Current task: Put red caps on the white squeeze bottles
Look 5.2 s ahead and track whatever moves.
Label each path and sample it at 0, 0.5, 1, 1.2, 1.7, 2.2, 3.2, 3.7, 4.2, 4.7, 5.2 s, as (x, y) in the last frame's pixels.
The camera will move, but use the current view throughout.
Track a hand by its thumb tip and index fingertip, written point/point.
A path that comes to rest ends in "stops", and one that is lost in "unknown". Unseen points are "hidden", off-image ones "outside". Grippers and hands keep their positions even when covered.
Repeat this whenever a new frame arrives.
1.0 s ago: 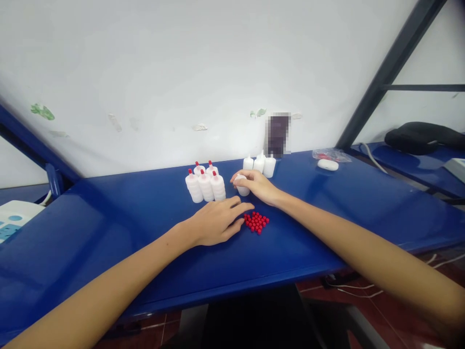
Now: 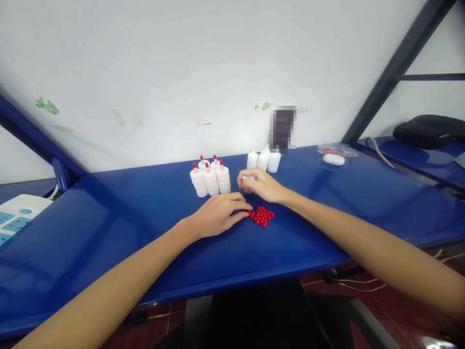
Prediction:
white squeeze bottle: (248, 183) (251, 180) (253, 179) (251, 180) (250, 178) (251, 182) hidden hidden hidden (235, 189) (253, 185)
white nozzle lid: hidden hidden hidden hidden hidden hidden hidden hidden hidden (234, 190) (211, 204)
small red cap: hidden hidden (248, 211) (247, 211) (251, 214) (237, 185) (240, 190) hidden hidden hidden (204, 195)
left hand: (248, 215)/(254, 211) (249, 216)/(253, 212) (251, 218)/(251, 212) (252, 220)/(253, 211) (253, 219)/(253, 215) (240, 189)/(239, 188) (241, 193)/(244, 188) (240, 192)/(242, 184) (243, 199)/(247, 191) (224, 195)/(226, 195) (201, 202)/(206, 201)
right hand: (244, 184)/(241, 188) (246, 180)/(249, 185) (240, 183)/(246, 185) (240, 184)/(246, 185) (240, 182)/(244, 183) (245, 185)/(240, 181) (237, 193)/(248, 198) (239, 184)/(245, 189) (234, 193)/(236, 189) (232, 190)/(230, 190) (247, 177)/(243, 185)

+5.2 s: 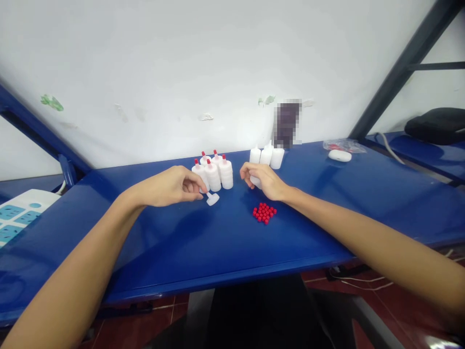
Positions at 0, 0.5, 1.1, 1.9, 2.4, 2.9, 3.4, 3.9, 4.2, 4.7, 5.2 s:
white squeeze bottle: (255, 181) (255, 183) (248, 190) (244, 187) (241, 185) (207, 200) stops
white squeeze bottle: (278, 158) (278, 158) (278, 158) (278, 158) (278, 158) (278, 158) (278, 158) (278, 155) (281, 164) (249, 178) (246, 182)
white nozzle lid: (213, 200) hidden hidden hidden hidden (205, 206) (205, 206) hidden hidden hidden hidden
small red cap: hidden hidden (239, 191) (236, 186) (234, 184) (209, 190) (198, 186) (199, 190) (200, 192) hidden hidden
left hand: (203, 198)/(207, 196) (240, 200)/(246, 202) (237, 192)/(243, 190) (241, 194)/(248, 188) (231, 184)/(233, 185) (209, 193)/(214, 195) (202, 192)/(214, 187) (219, 190)/(227, 191) (242, 201)/(251, 200) (240, 186)/(244, 182) (241, 185)/(244, 182)
right hand: (249, 173)/(246, 181) (248, 179)/(251, 186) (244, 196)/(239, 191) (241, 194)/(236, 188) (243, 177)/(238, 177) (276, 146)/(269, 144) unknown

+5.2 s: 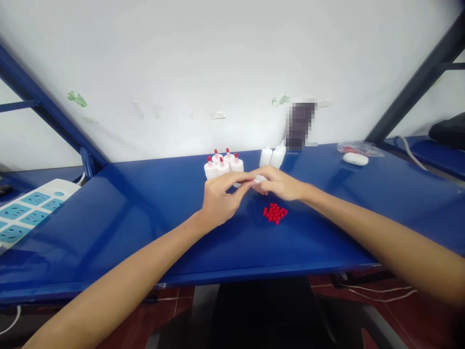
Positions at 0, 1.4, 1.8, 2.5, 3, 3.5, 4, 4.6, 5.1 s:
white squeeze bottle: (259, 181) (274, 174) (280, 172) (273, 177) (269, 179) (266, 179) (266, 181) (268, 187) (266, 182)
small red cap: hidden hidden hidden hidden hidden (264, 214) (252, 181) (233, 172) (215, 165)
left hand: (253, 184)/(257, 181) (217, 178)/(217, 179) (230, 191)/(229, 187) (263, 216)/(268, 211) (264, 215)/(269, 214) (262, 215)/(265, 215) (254, 185)/(255, 184) (253, 191)/(259, 190) (214, 168)/(220, 169)
right hand: (256, 189)/(252, 194) (270, 154)/(266, 171) (264, 169)/(272, 172) (263, 172)/(265, 182) (260, 176)/(257, 179) (259, 179)/(253, 178) (256, 185)/(255, 186) (252, 191)/(264, 197) (255, 182)/(258, 191)

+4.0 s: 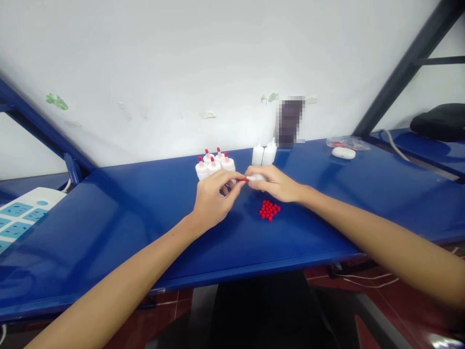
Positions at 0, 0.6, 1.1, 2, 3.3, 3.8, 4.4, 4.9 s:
white squeeze bottle: (256, 179) (258, 185) (256, 181) (256, 185) (255, 185) (258, 178) (262, 173) (258, 178)
small red cap: (243, 179) (223, 172) (205, 166) hidden hidden hidden hidden hidden
small red cap: hidden hidden hidden hidden (247, 183) (196, 167) (201, 171) (200, 171)
left hand: (245, 184)/(247, 182) (245, 190)/(251, 189) (204, 168)/(210, 169) (230, 178)/(230, 180) (247, 186)/(246, 188) (200, 169)/(195, 173) (209, 180)/(204, 180) (260, 220)/(263, 215)
right hand: (248, 184)/(247, 185) (243, 189)/(256, 195) (246, 180)/(251, 189) (247, 187)/(252, 193) (251, 178)/(247, 190) (250, 171)/(250, 182) (251, 175)/(259, 181) (249, 166)/(248, 178)

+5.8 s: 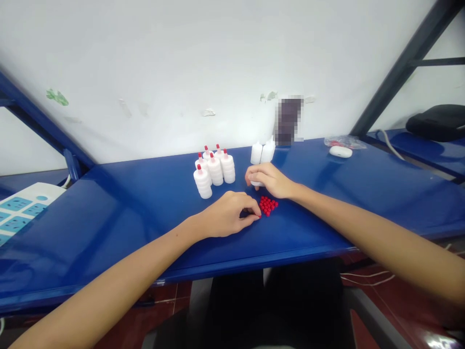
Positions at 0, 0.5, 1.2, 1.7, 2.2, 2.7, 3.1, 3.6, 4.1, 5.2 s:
white squeeze bottle: (256, 181) (258, 183) (256, 181) (258, 177) (260, 174) (256, 183) (258, 184) (245, 177) (231, 170) (223, 188)
white nozzle lid: hidden hidden (256, 180) (245, 186) (235, 190) (228, 194) (228, 194) (228, 194) (228, 194) hidden
small red cap: (260, 214) (258, 212) (248, 180) (240, 182) (233, 184) hidden hidden hidden (226, 186) hidden
left hand: (257, 217)/(261, 219) (253, 214)/(262, 209) (246, 185)/(251, 184) (248, 195)/(253, 195) (232, 186)/(237, 186) (244, 186)/(249, 182) (247, 189)/(253, 187) (249, 191)/(256, 189) (227, 169)/(230, 168) (252, 208)/(253, 206)
right hand: (249, 177)/(251, 187) (251, 179)/(256, 188) (246, 185)/(253, 190) (243, 193)/(251, 200) (255, 167)/(254, 178) (253, 178)/(255, 188) (245, 189)/(251, 192) (247, 190)/(255, 197) (255, 170)/(258, 173) (270, 123)/(269, 123)

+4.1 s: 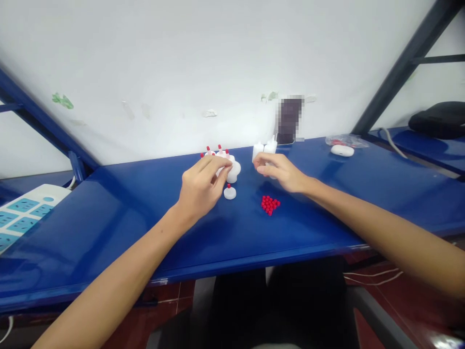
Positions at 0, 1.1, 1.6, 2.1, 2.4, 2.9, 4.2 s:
white squeeze bottle: (234, 170) (226, 188) (226, 188) (226, 188) (226, 188) (226, 188) hidden
white squeeze bottle: hidden (273, 139) (282, 148) (278, 165) (262, 166) (266, 171) (259, 180)
small red cap: hidden hidden hidden (263, 207) (260, 208) (261, 209) (250, 180)
left hand: (230, 169)/(233, 168) (255, 208)/(256, 205) (255, 209)/(262, 204) (259, 210)/(264, 207) (260, 212)/(262, 209) (260, 212)/(262, 212) (250, 187)/(253, 185)
right hand: (257, 170)/(260, 172) (271, 123)/(270, 123) (282, 131)/(279, 138) (275, 152)/(269, 152) (255, 157)/(254, 162) (256, 168)/(257, 177) (245, 187)/(257, 191)

